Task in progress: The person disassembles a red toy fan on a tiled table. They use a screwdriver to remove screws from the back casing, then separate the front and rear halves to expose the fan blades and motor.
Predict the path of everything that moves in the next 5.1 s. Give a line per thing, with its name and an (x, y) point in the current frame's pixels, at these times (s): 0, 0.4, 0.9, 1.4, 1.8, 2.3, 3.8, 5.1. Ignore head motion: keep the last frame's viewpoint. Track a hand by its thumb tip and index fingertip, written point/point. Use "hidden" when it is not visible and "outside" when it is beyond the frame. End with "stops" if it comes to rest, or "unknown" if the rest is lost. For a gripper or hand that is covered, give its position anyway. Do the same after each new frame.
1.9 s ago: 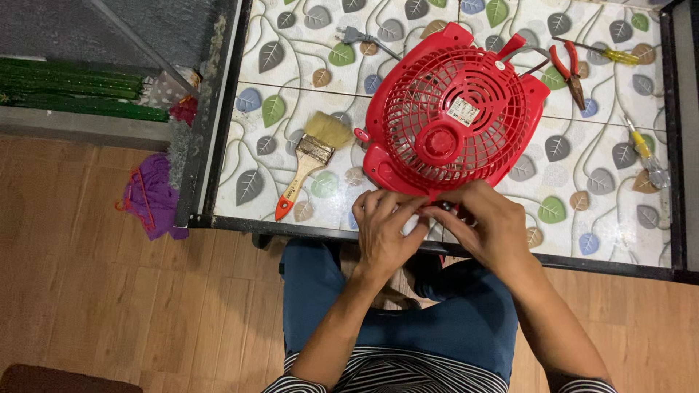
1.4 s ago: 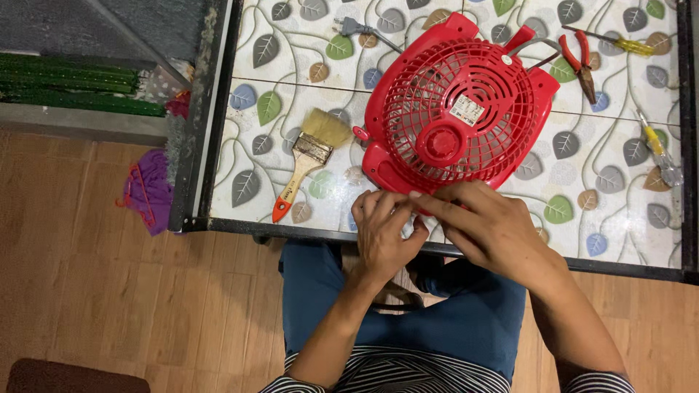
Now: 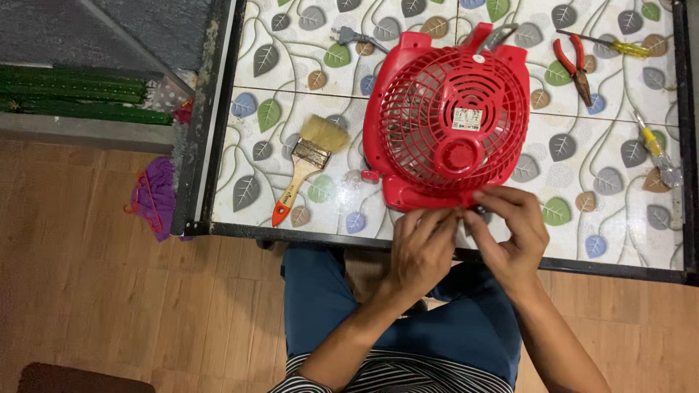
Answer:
black-handled screwdriver: (481, 212) (509, 206) (530, 200) (480, 209) (469, 209) (468, 208) (505, 199) (512, 195)
left hand: (450, 231)/(458, 211) (453, 231)/(457, 211) (439, 218)/(435, 199) (445, 217)/(440, 197) (444, 218)/(439, 197) (444, 216)/(437, 198) (466, 229)/(463, 199) (438, 214)/(435, 204)
right hand: (469, 210)/(482, 192) (493, 202)/(504, 185) (529, 197)/(542, 176) (468, 212)/(477, 190) (457, 211)/(462, 190) (462, 218)/(455, 187) (500, 200)/(512, 184) (517, 197)/(533, 182)

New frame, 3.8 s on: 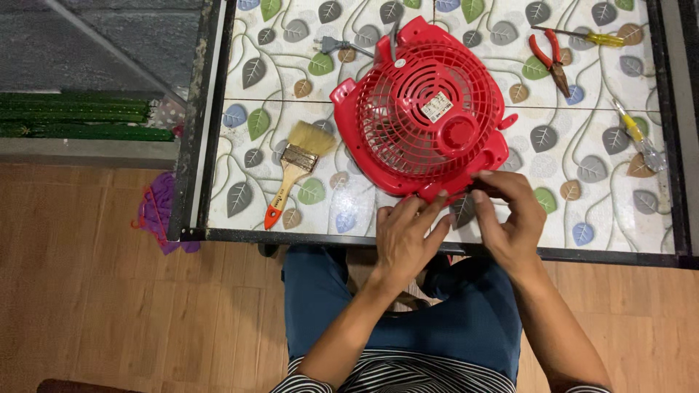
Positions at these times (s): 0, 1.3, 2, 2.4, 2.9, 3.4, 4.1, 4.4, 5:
black-handled screwdriver: (481, 189) (489, 185) (447, 202) (445, 206) (442, 205) (444, 203) (447, 201) (449, 200) (452, 195)
left hand: (449, 221)/(443, 192) (422, 209)/(418, 199) (428, 210)/(424, 202) (428, 211)/(424, 204) (429, 214)/(424, 203) (428, 209)/(422, 202) stops
right hand: (477, 190)/(485, 173) (494, 187)/(507, 171) (450, 206)/(458, 192) (447, 212)/(450, 198) (438, 218)/(438, 204) (449, 215)/(437, 188) (430, 198)/(446, 185) (438, 202)/(441, 185) (442, 199)/(454, 180)

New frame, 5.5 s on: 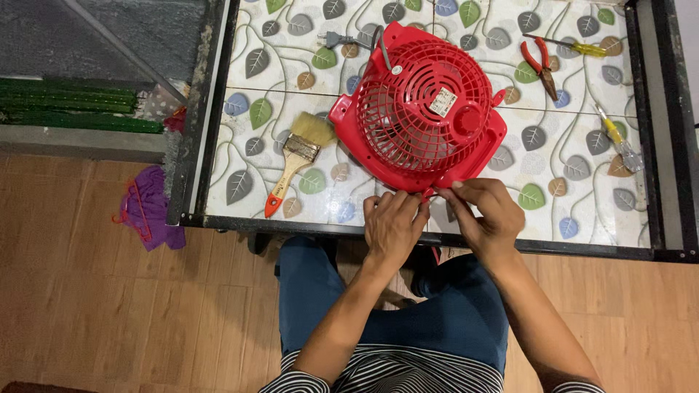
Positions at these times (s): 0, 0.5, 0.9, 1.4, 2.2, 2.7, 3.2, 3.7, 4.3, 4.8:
black-handled screwdriver: (450, 191) (445, 191) (444, 190) (445, 191) (450, 192) (450, 189) (465, 193) (491, 199) (502, 202) (504, 205)
left hand: (426, 207)/(421, 198) (426, 206)/(421, 196) (425, 204)/(421, 198) (425, 204)/(421, 199) (427, 207)/(422, 198) (427, 205)/(422, 199) (428, 208)/(424, 199) (444, 203)/(436, 203) (466, 201)/(462, 179) (406, 187)/(355, 157)
right hand: (444, 191)/(458, 184) (451, 189)/(456, 172) (447, 193)/(447, 175) (449, 192)/(457, 178) (446, 194)/(460, 184) (450, 194)/(454, 176) (470, 197)/(482, 184) (497, 201)/(512, 188) (510, 205)/(526, 192) (513, 208)/(532, 197)

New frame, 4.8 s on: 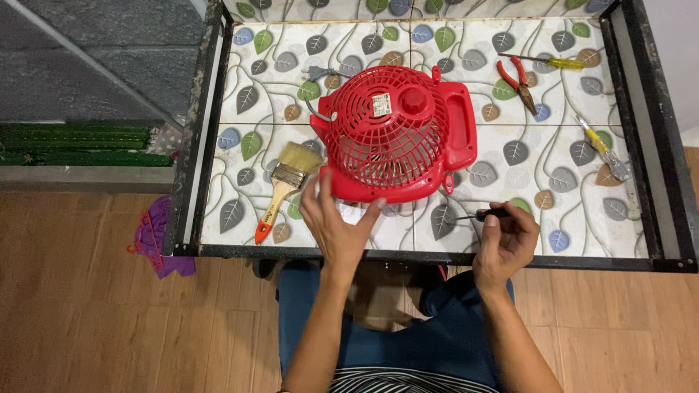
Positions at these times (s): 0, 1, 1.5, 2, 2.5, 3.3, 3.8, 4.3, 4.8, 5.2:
red plastic fan: (393, 135) (395, 132) (400, 126) (400, 123) (397, 119) (386, 120) stops
black-handled screwdriver: (483, 215) (476, 198) (475, 193) (457, 199) (463, 196) (406, 201) (395, 194) (390, 192) (395, 191) (399, 192)
left hand: (383, 202)/(331, 176) (396, 207)/(331, 160) (395, 210)/(333, 160) (397, 214)/(335, 161) (395, 206)/(338, 154) (387, 209)/(337, 160) stops
right hand: (492, 218)/(510, 207) (485, 208)/(503, 195) (483, 202)/(503, 188) (458, 206)/(472, 193) (471, 202)/(485, 190) (414, 210)/(422, 195) (399, 201)/(404, 184) (402, 201)/(395, 186) (405, 198)/(406, 185) (408, 200)/(407, 190)

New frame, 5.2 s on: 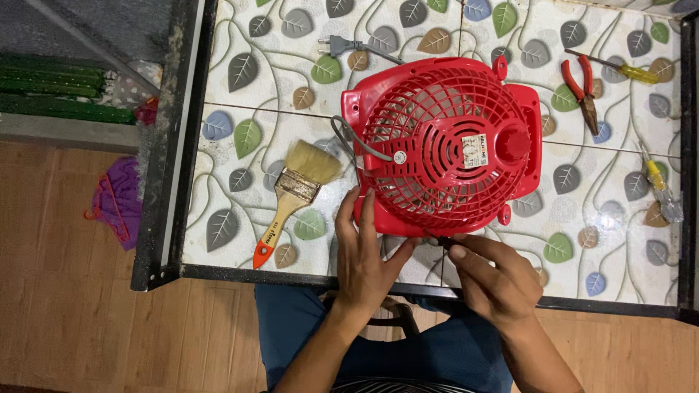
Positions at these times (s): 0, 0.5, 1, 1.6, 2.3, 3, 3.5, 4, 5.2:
black-handled screwdriver: (444, 242) (440, 239) (436, 239) (435, 238) (431, 240) (429, 240) (428, 242) (428, 242) (444, 237)
left hand: (416, 239)/(369, 189) (415, 240)/(370, 189) (417, 240)/(370, 190) (416, 240)/(369, 189) (416, 239)/(370, 189) (415, 238)/(367, 187) (416, 237)/(364, 188) (404, 241)/(400, 214) (415, 263)/(453, 228)
right hand: (454, 250)/(460, 246) (444, 248)/(448, 244) (438, 248)/(442, 241) (437, 244)/(452, 238) (448, 253)/(442, 236) (451, 257)/(443, 244) (447, 256)/(439, 243) (451, 259)/(439, 240) (441, 245)/(445, 232)

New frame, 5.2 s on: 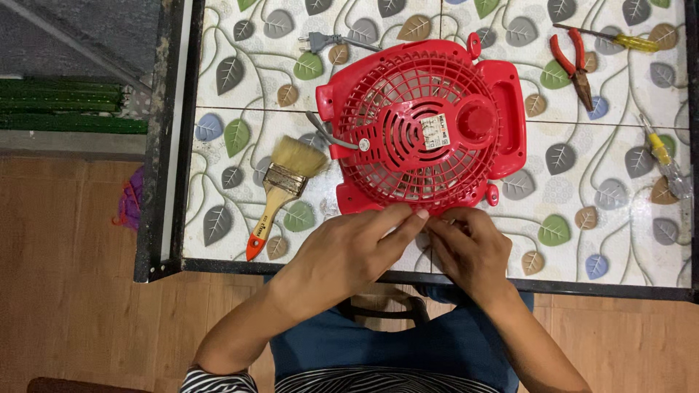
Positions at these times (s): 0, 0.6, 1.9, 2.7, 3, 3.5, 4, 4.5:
black-handled screwdriver: (426, 223) (443, 222) (443, 223) (451, 231) (442, 226) (447, 226) (441, 224) (447, 228)
left hand: (393, 249)/(424, 212) (414, 237)/(431, 220) (421, 240)/(404, 226) (439, 228)/(415, 220) (420, 236)/(421, 228) (433, 228)/(418, 216) (427, 228)/(406, 222) (428, 230)/(413, 225)

